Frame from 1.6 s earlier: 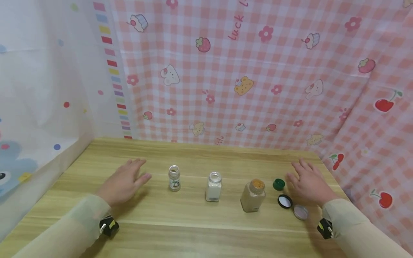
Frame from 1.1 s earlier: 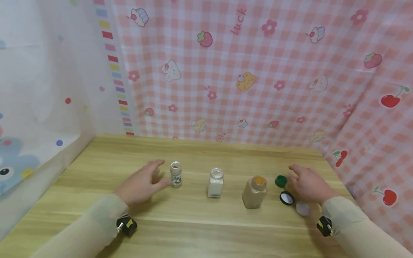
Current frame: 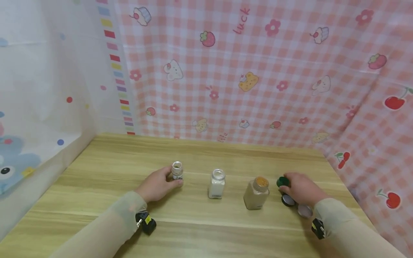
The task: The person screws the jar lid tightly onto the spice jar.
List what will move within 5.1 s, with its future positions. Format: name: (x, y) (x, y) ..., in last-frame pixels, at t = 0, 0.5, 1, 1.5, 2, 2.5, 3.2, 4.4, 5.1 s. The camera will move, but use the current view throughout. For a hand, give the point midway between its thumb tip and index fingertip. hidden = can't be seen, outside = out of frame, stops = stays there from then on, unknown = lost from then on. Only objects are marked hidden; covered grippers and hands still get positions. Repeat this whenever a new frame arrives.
green jar lid: (283, 182) (282, 181) (282, 173) (275, 161) (260, 149) (243, 142) (219, 146) (192, 161) (186, 165)
right hand: (277, 180) (276, 180) (275, 174) (268, 164) (255, 154) (238, 147) (217, 149) (193, 163) (188, 166)

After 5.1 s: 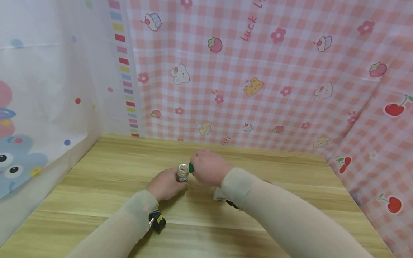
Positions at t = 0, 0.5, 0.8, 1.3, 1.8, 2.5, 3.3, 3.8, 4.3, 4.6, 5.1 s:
green jar lid: (192, 167) (190, 168) (190, 168) (188, 168) (183, 169) stops
right hand: (193, 168) (192, 169) (191, 169) (190, 169) (187, 169) (184, 169) stops

